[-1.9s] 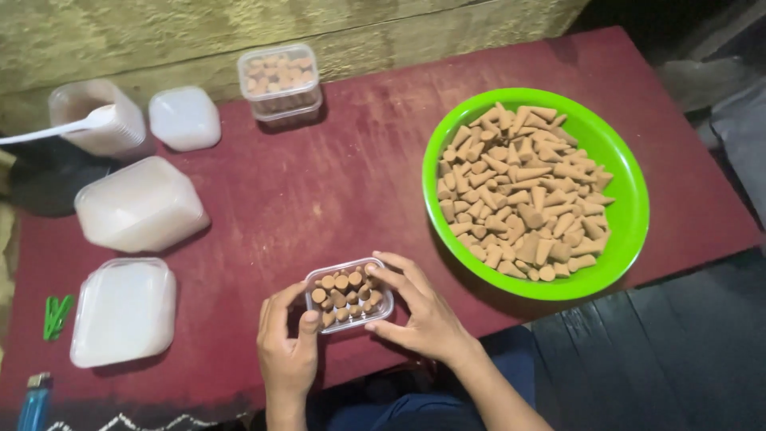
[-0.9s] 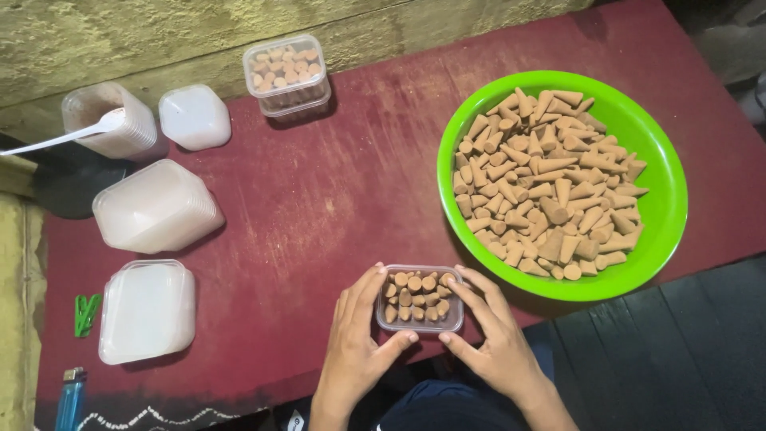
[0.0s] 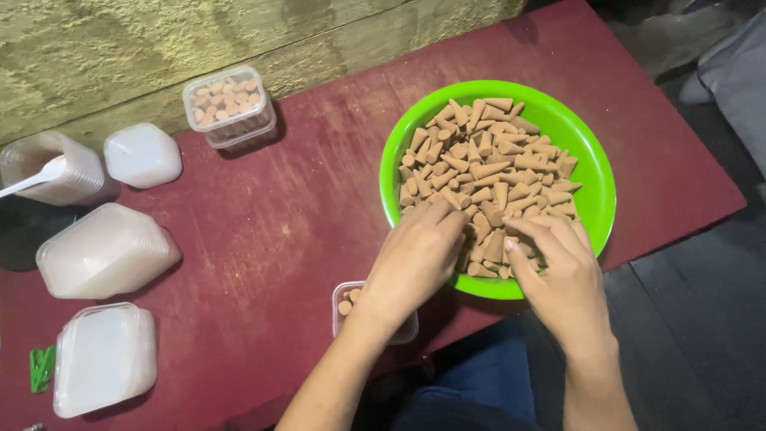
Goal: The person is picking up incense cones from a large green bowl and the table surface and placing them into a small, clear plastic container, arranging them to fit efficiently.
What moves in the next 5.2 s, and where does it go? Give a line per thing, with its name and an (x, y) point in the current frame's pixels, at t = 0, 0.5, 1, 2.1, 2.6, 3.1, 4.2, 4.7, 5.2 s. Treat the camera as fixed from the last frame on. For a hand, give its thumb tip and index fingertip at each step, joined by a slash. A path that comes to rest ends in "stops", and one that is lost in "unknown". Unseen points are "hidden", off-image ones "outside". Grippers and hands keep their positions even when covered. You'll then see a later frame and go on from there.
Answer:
small clear plastic container of incense cones: (373, 312) (373, 312) (373, 312) (373, 312) (373, 312) (373, 312) (373, 312) (373, 312) (345, 325)
brown incense cone: hidden hidden hidden hidden hidden hidden (487, 202) (344, 289) (321, 310)
left hand: (458, 238)/(458, 234) (466, 229)/(461, 217) (470, 231)/(482, 195) (464, 224)/(464, 213) (477, 208)/(481, 202) (441, 199)/(447, 194) (478, 209)/(480, 195) (336, 294)/(355, 286) (315, 317)/(328, 303)
right hand: (509, 244)/(508, 224) (504, 241)/(503, 217) (499, 242)/(501, 226) (499, 242)/(501, 228) (503, 241)/(506, 219) (494, 237)/(499, 226) (499, 214)/(503, 204) (421, 356)/(416, 305) (375, 347)/(381, 286)

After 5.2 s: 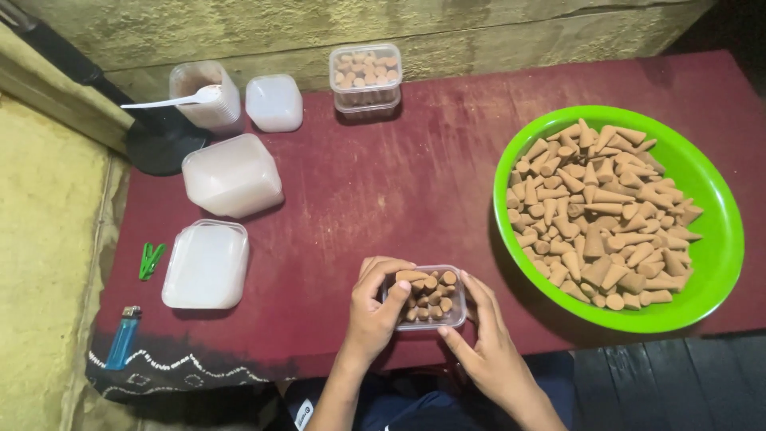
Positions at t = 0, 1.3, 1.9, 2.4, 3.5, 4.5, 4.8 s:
small clear plastic container of incense cones: (425, 298) (382, 282) stops
brown incense cone: (410, 277) (378, 290) stops
left hand: (406, 280)/(415, 273) (361, 296)/(362, 280) (376, 293)/(375, 279) (377, 296)/(373, 286) (374, 299)/(375, 293) (383, 307)/(379, 291) (382, 302)/(379, 289)
right hand: (444, 329)/(463, 274) (400, 287)/(394, 281) (400, 291)/(396, 288) (402, 291)/(397, 287) (400, 292)/(397, 284) (397, 299)/(395, 296) (398, 301)/(394, 296)

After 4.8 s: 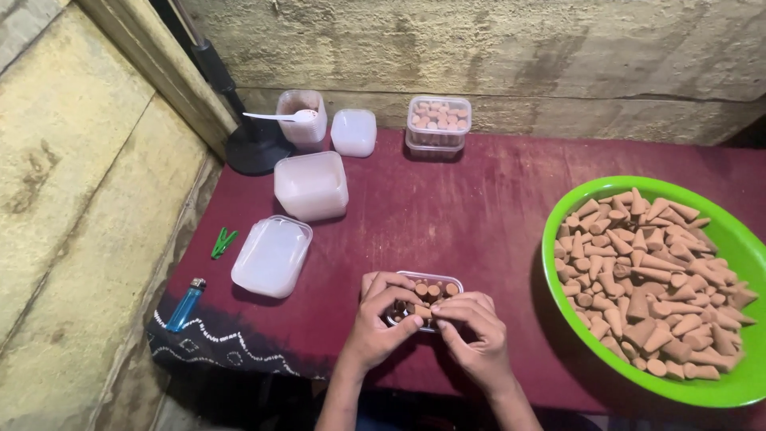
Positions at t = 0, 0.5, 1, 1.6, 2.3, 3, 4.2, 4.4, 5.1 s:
brown incense cone: (421, 311) (428, 308) (391, 291) (390, 292) (421, 273) (427, 268) (419, 268) hidden hidden
left hand: (423, 317)/(420, 306) (423, 315)/(419, 298) (385, 296)/(385, 286) (383, 298)/(378, 286) (415, 270)/(418, 262) (423, 260)/(429, 257) (422, 260)/(422, 259) (414, 269)/(417, 265) (416, 295)/(418, 283)
right hand: (438, 319)/(435, 314) (444, 315)/(451, 301) (465, 300)/(455, 295) (465, 299)/(455, 288) (469, 296)/(444, 300) (457, 291)/(445, 287) (453, 301)/(445, 300) (448, 304)/(448, 288) (438, 313)/(442, 278)

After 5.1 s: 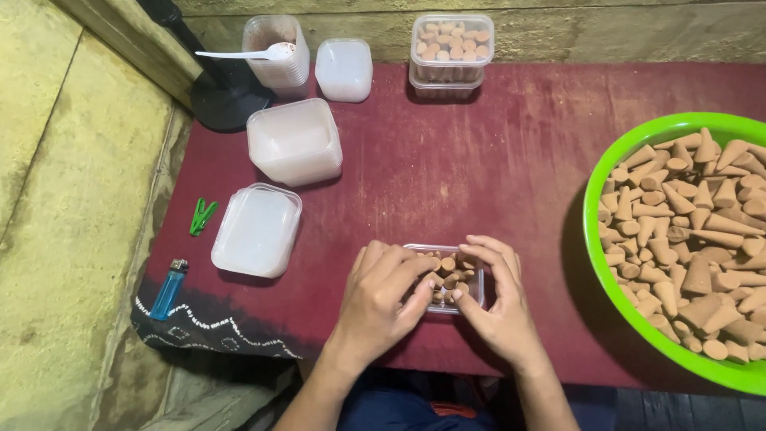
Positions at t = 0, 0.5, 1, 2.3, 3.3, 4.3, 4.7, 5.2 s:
left hand: (432, 277)/(434, 263) (466, 275)/(458, 277) (471, 285)/(467, 283) (420, 285)/(429, 234) (421, 279)/(428, 234) (418, 276)/(427, 235) (409, 273)/(425, 232) (413, 264)/(420, 227)
right hand: (456, 291)/(461, 251) (465, 284)/(462, 254) (471, 290)/(464, 255) (462, 294)/(461, 278) (470, 294)/(469, 274) (467, 272)/(457, 258) (460, 263)/(453, 245) (462, 259)/(451, 241)

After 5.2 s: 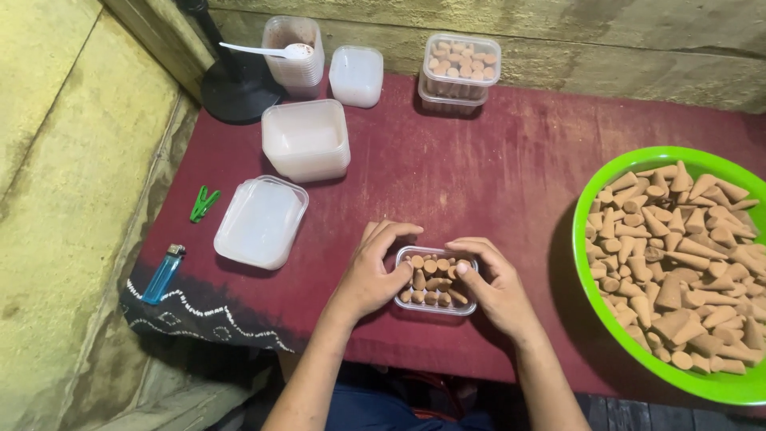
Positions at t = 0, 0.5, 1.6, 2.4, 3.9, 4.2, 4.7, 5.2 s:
left hand: (411, 266)/(421, 231) (414, 272)/(424, 237) (416, 273)/(425, 242) (412, 246)/(416, 251) (618, 244)/(620, 247) (605, 249)/(620, 240) (634, 312)/(629, 302) (551, 368)/(534, 366)
right hand: (458, 265)/(448, 247) (459, 263)/(452, 245) (463, 264)/(454, 247) (456, 271)/(451, 247) (661, 314)/(656, 286) (655, 312)/(654, 286) (663, 330)/(677, 305) (547, 369)/(558, 355)

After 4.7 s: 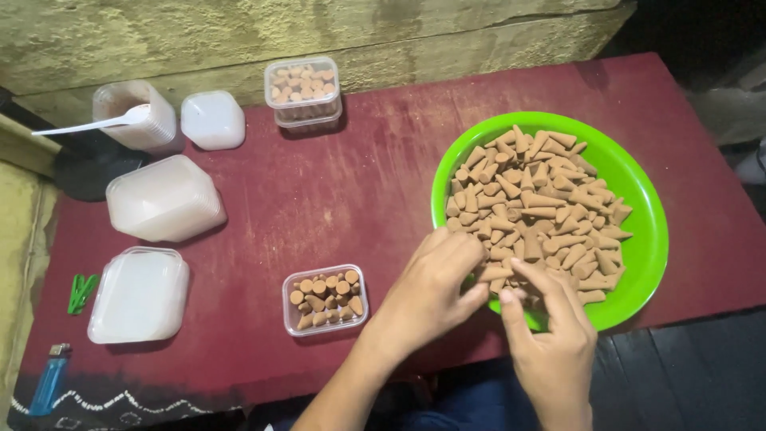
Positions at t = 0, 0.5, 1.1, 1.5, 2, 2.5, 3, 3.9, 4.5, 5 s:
brown incense cone: hidden (417, 351) (403, 363) (386, 362) (351, 377) (343, 341) (309, 302) (276, 305) hidden hidden
brown incense cone: hidden hidden hidden hidden hidden hidden (359, 299) (366, 292) (339, 303) (342, 308)
left hand: (481, 281)/(469, 275) (399, 362)/(408, 359) (385, 367)/(385, 354) (356, 387)/(356, 374) (344, 379)/(337, 377) (332, 348)/(323, 334) (300, 325)/(318, 316) (274, 315)/(286, 315) (258, 312)/(276, 312) (254, 313)/(273, 316)
right hand: (508, 290)/(513, 264) (422, 358)/(426, 342) (410, 374)/(417, 345) (408, 364)/(410, 344) (363, 383)/(364, 367) (368, 347)/(367, 320) (362, 313)/(353, 289) (369, 302)/(366, 289) (350, 313)/(344, 301) (353, 315)/(349, 302)

